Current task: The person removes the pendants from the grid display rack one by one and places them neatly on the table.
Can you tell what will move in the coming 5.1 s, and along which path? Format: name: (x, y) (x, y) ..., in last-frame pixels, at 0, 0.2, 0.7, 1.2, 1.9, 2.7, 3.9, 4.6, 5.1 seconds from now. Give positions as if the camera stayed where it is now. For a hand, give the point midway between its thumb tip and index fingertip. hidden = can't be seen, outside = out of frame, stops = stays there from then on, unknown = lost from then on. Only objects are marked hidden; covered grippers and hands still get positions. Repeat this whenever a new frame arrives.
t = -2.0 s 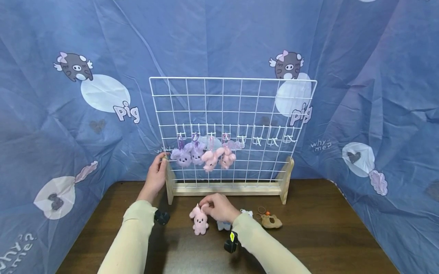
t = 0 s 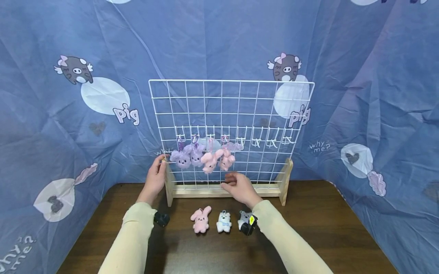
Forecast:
pink plush bunny pendant: (226, 160) (226, 160) (227, 159) (226, 158) (224, 168) (222, 173) (232, 190) (250, 212) (265, 233)
right hand: (221, 178) (222, 174) (223, 163) (223, 153) (223, 152) (223, 154) (229, 170) (244, 191) (256, 208)

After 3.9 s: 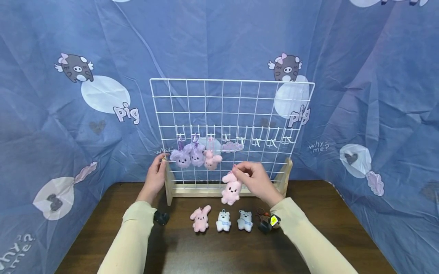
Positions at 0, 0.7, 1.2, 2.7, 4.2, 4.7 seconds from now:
pink plush bunny pendant: (232, 190) (249, 211) (265, 232) (274, 256) stops
right hand: (229, 170) (243, 190) (256, 208) (265, 235) (232, 170) (220, 159)

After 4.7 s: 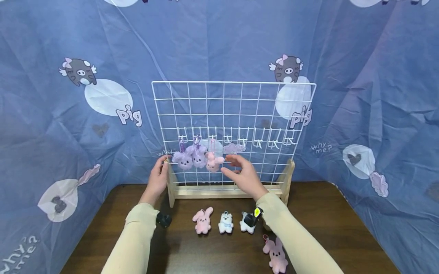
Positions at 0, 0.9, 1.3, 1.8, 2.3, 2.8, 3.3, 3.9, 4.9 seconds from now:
pink plush bunny pendant: (213, 163) (212, 164) (211, 166) (212, 171) (211, 172) (211, 170) (217, 178) (229, 199) (242, 234)
right hand: (222, 161) (208, 154) (206, 157) (207, 155) (209, 155) (211, 153) (214, 160) (226, 181) (237, 213)

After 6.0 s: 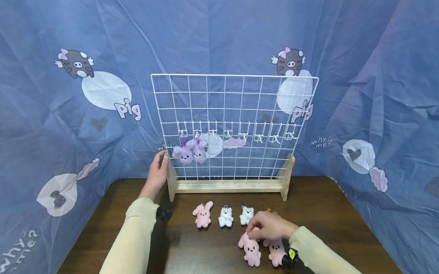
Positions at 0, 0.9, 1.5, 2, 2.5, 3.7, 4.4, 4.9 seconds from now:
right hand: (245, 230) (245, 231) (249, 215) (245, 210) (228, 176) (201, 146) (196, 144) (195, 142)

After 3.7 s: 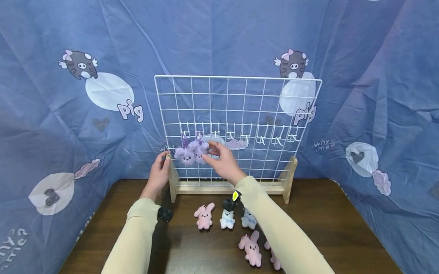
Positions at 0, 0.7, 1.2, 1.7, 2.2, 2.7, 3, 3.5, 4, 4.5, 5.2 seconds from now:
purple plush bunny pendant: (200, 151) (199, 153) (200, 158) (200, 162) (200, 163) (200, 168) (200, 175) (202, 187) (205, 203) (212, 219) (222, 243)
right hand: (203, 148) (198, 146) (198, 144) (198, 146) (199, 146) (199, 149) (198, 156) (201, 169) (205, 185) (212, 200) (218, 221)

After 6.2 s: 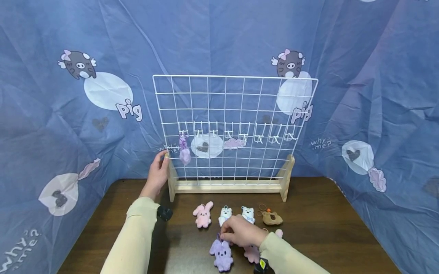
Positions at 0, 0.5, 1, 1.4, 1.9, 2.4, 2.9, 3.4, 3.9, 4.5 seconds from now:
right hand: (220, 232) (222, 232) (223, 232) (223, 229) (213, 191) (202, 160) (193, 149) (186, 146) (182, 143) (180, 146)

